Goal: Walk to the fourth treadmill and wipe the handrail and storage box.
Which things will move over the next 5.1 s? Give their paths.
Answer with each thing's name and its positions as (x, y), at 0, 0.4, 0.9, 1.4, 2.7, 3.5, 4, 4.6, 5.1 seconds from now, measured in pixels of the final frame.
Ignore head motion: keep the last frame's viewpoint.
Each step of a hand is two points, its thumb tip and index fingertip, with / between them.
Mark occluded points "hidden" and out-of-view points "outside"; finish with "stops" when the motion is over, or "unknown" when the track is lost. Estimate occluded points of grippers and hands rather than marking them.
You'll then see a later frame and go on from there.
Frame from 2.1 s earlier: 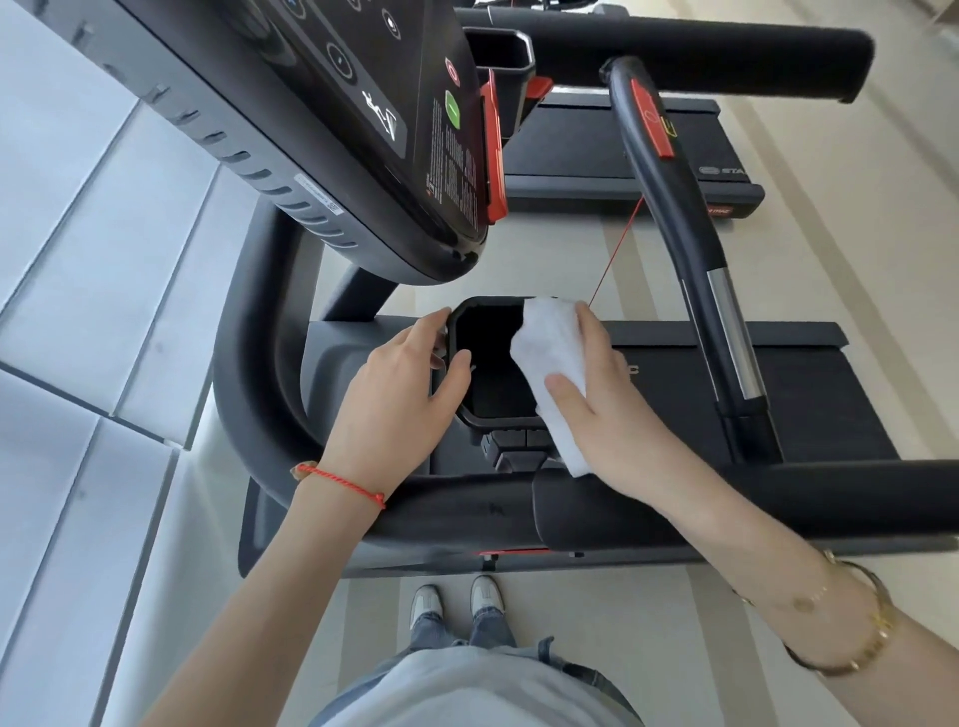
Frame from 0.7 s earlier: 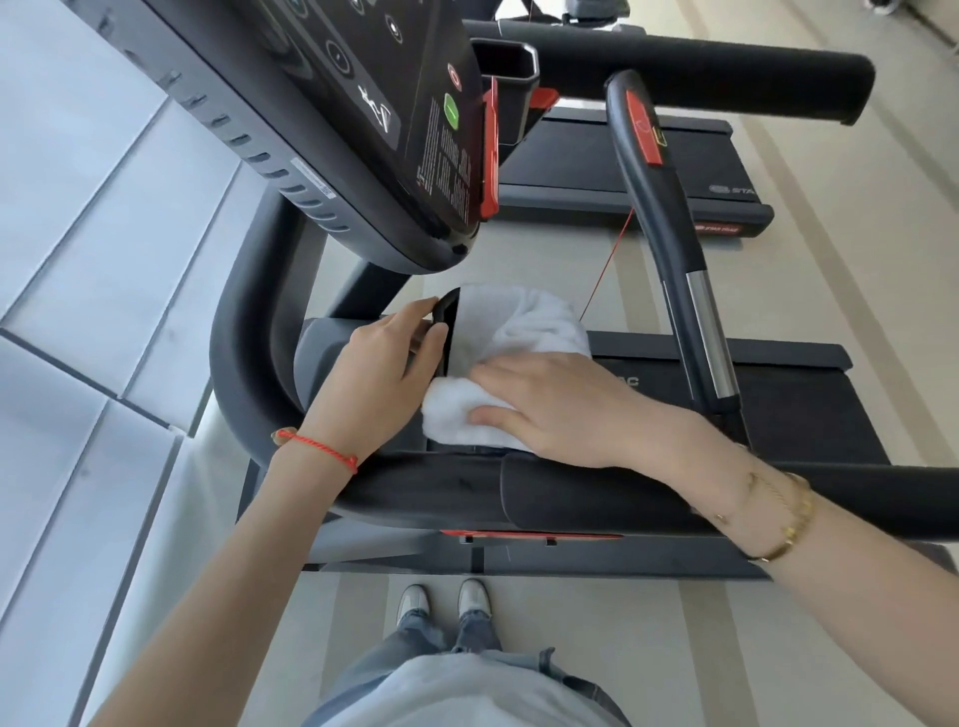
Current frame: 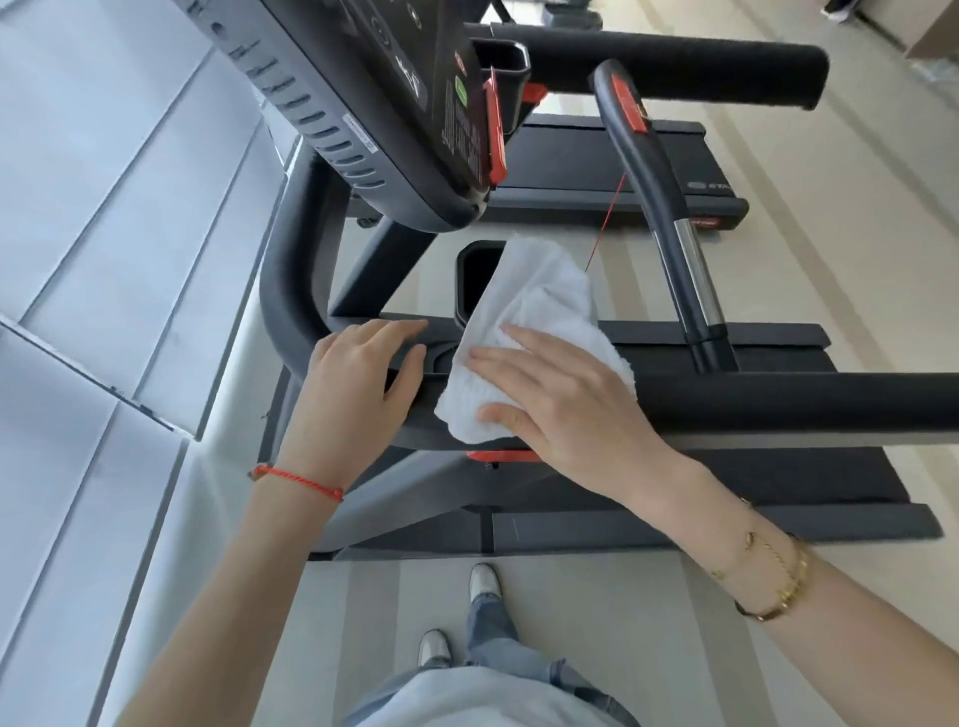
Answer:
white towel: (532, 333) (592, 354) (583, 370) (796, 374) outside outside outside outside outside
left hand: (413, 349)/(421, 328) (414, 363)/(432, 364) (444, 368)/(458, 365) (612, 371)/(608, 357) (875, 387)/(854, 380) (910, 387)/(896, 380) outside outside outside
right hand: (485, 403)/(480, 357) (542, 401)/(545, 362) (539, 400)/(546, 362) (765, 387)/(771, 369) (948, 396)/(929, 375) outside outside outside outside

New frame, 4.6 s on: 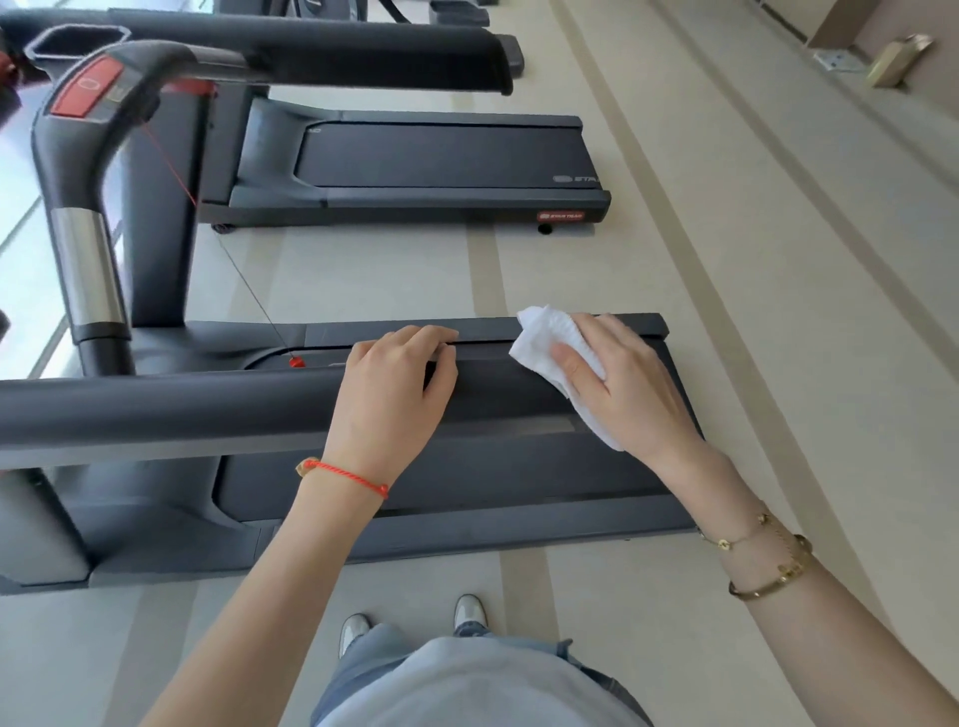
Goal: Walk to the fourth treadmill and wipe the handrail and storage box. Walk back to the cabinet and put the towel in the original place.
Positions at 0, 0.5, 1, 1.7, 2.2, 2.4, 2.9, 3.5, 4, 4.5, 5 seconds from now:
white towel: (565, 363) (689, 431) (857, 596) outside outside outside outside outside outside outside outside
left hand: (442, 347)/(454, 340) (574, 358)/(587, 348) (730, 459)/(750, 449) outside outside outside outside outside outside outside outside
right hand: (563, 342)/(559, 337) (700, 407)/(702, 383) (883, 580)/(895, 559) outside outside outside outside outside outside outside outside

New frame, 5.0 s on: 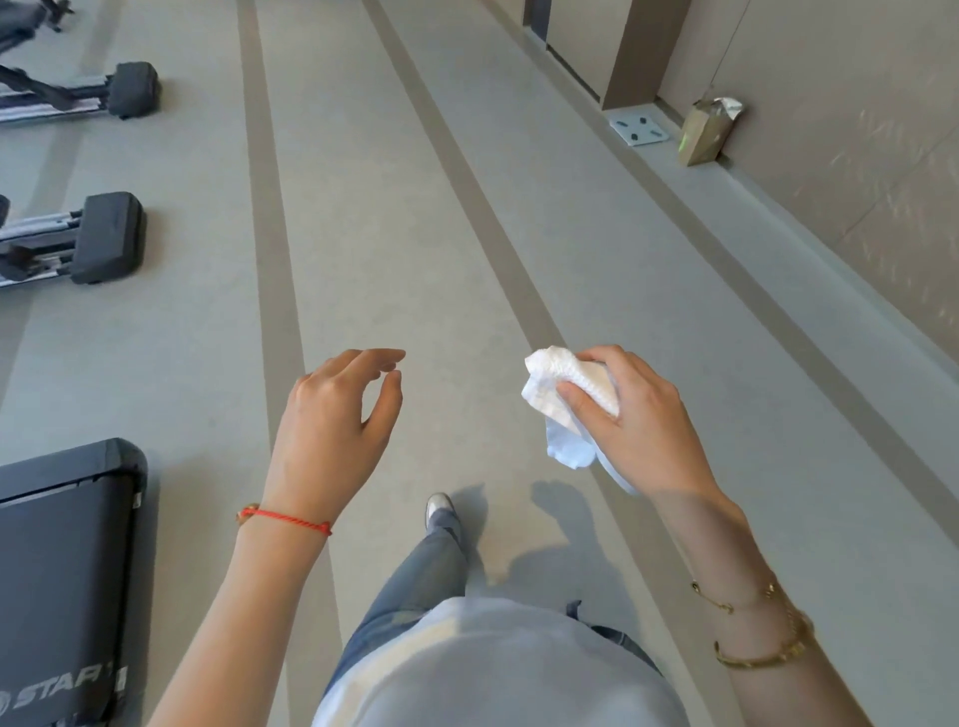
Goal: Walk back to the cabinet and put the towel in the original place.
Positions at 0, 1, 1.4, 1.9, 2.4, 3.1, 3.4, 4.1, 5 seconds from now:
white towel: (571, 405) (522, 55) outside outside outside outside outside outside outside
left hand: (394, 374)/(400, 356) (442, 24)/(448, 22) outside outside outside outside outside outside outside
right hand: (569, 383)/(579, 367) (522, 38)/(529, 41) outside outside outside outside outside outside outside

